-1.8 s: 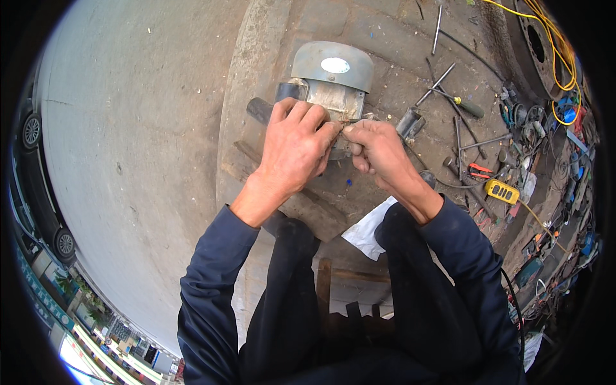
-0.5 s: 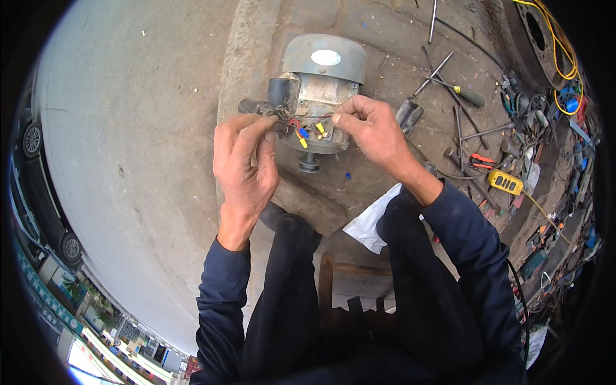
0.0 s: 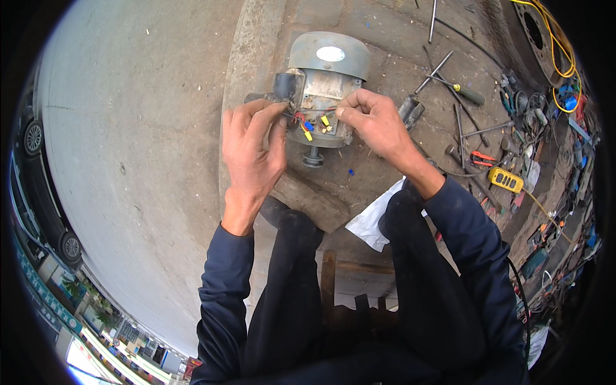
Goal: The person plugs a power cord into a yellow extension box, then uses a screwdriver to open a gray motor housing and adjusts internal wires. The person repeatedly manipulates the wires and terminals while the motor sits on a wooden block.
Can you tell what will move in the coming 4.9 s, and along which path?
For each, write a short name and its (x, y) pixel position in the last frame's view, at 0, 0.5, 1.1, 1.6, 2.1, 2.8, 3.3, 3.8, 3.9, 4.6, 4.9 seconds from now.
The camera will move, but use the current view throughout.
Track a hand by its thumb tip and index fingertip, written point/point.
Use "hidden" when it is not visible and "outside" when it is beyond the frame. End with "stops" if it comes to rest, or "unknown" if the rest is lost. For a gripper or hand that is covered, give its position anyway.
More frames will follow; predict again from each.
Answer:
black cylindrical capacitor: (256, 99) hidden hidden hidden hidden (269, 110) (267, 110) (263, 108) (260, 108) (282, 100) (311, 92)
left hand: (277, 123)/(281, 108) (281, 113)/(285, 100) (288, 113)/(293, 101) (292, 112)/(294, 98) (276, 121)/(283, 97) (279, 116)/(280, 90) (280, 114)/(279, 87) (277, 113)/(275, 88) (275, 112)/(272, 88) (287, 86)/(295, 68) (327, 75)/(342, 63)
right hand: (339, 112)/(342, 113) (348, 122)/(349, 119) (323, 128)/(327, 125) (327, 127)/(328, 134) (336, 126)/(333, 126) (321, 132)/(329, 127) (323, 135)/(331, 126) (324, 142)/(334, 133) (324, 143)/(335, 135) (361, 114)/(364, 112) (360, 102)/(355, 98)

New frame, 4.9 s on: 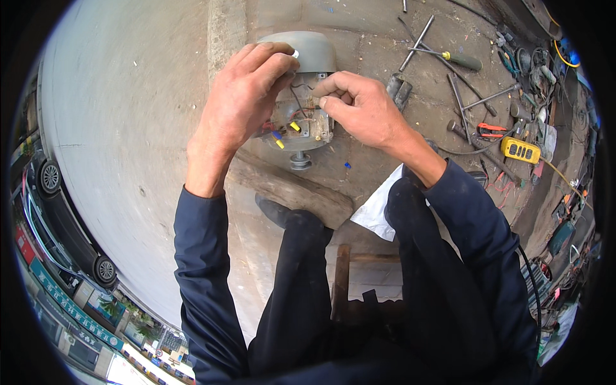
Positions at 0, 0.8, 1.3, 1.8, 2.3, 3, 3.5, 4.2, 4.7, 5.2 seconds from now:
black cylindrical capacitor: (277, 98) (347, 65) (342, 90) stops
motor wires with yellow and blue caps: (287, 120) (295, 131) (305, 114) (299, 118) (295, 122) (306, 128) (307, 130) (308, 128) (299, 122) (299, 122)
left hand: (283, 79)/(293, 64) (334, 89)/(352, 79) (288, 121)/(281, 103) (285, 134)/(284, 121) (282, 140)/(276, 127) (279, 140)/(276, 128) (285, 143)/(288, 132) (293, 140)/(300, 130) (285, 134)/(286, 122) (286, 136)/(287, 125)
right hand: (328, 97)/(325, 93) (332, 93)/(332, 93) (341, 87)/(345, 99) (337, 107)/(341, 111) (306, 135)/(315, 121) (321, 146)/(327, 142) (317, 146)/(323, 143) (331, 136)/(333, 127) (359, 115)/(362, 107) (339, 123)/(339, 116)

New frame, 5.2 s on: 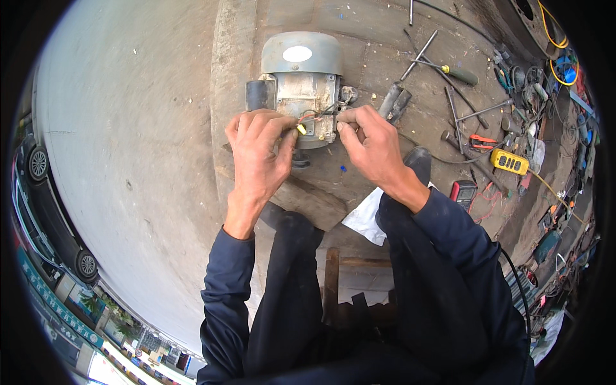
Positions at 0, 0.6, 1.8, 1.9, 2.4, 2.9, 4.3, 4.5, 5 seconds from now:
left hand: (290, 133)/(292, 122) (292, 136)/(292, 125) (284, 143)/(278, 133) (284, 142)/(278, 133) (285, 143)/(278, 132) (276, 134)/(274, 125) (282, 118)/(285, 108) (291, 116)/(291, 109) (302, 117)/(294, 113)
right hand: (342, 125)/(343, 118) (334, 130)/(336, 128) (336, 124)/(337, 123) (336, 124)/(336, 123) (336, 123)/(337, 124) (347, 112)/(348, 110) (365, 119)/(367, 109) (365, 114)/(365, 105) (332, 117)/(328, 105)

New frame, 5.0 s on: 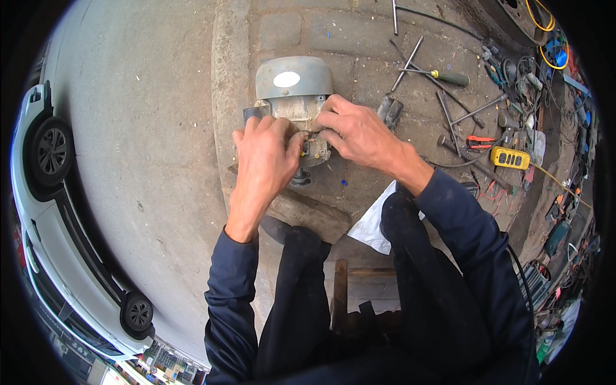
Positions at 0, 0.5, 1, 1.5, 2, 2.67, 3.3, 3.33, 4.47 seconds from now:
motor wires with yellow and blue caps: (308, 139) (306, 139) (301, 141) (301, 141) (301, 140) (305, 146) (309, 152) stops
left hand: (297, 137)/(290, 135) (296, 137)/(290, 135) (289, 140)/(290, 135) (290, 158)/(290, 142) (291, 150)/(288, 142) (293, 157)/(295, 148) (300, 170)/(305, 155) stops
right hand: (326, 135)/(321, 124) (341, 117)/(338, 110) (345, 90)/(345, 85) (357, 83)/(355, 77) (380, 73)/(380, 64) (313, 141)/(314, 149) stops

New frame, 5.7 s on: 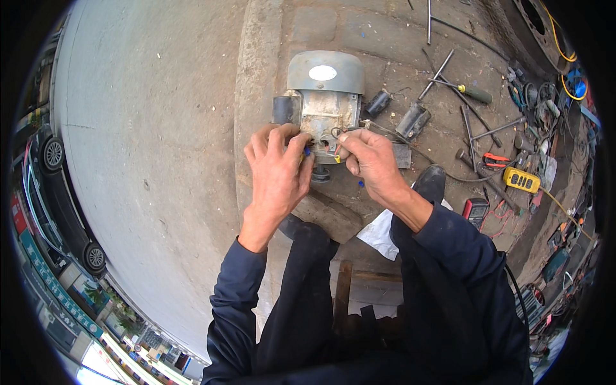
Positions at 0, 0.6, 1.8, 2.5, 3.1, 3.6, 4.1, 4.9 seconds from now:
left hand: (305, 157)/(309, 139) (302, 157)/(305, 145) (304, 163)/(301, 158) (304, 156)/(302, 152) (314, 124)/(311, 112) stops

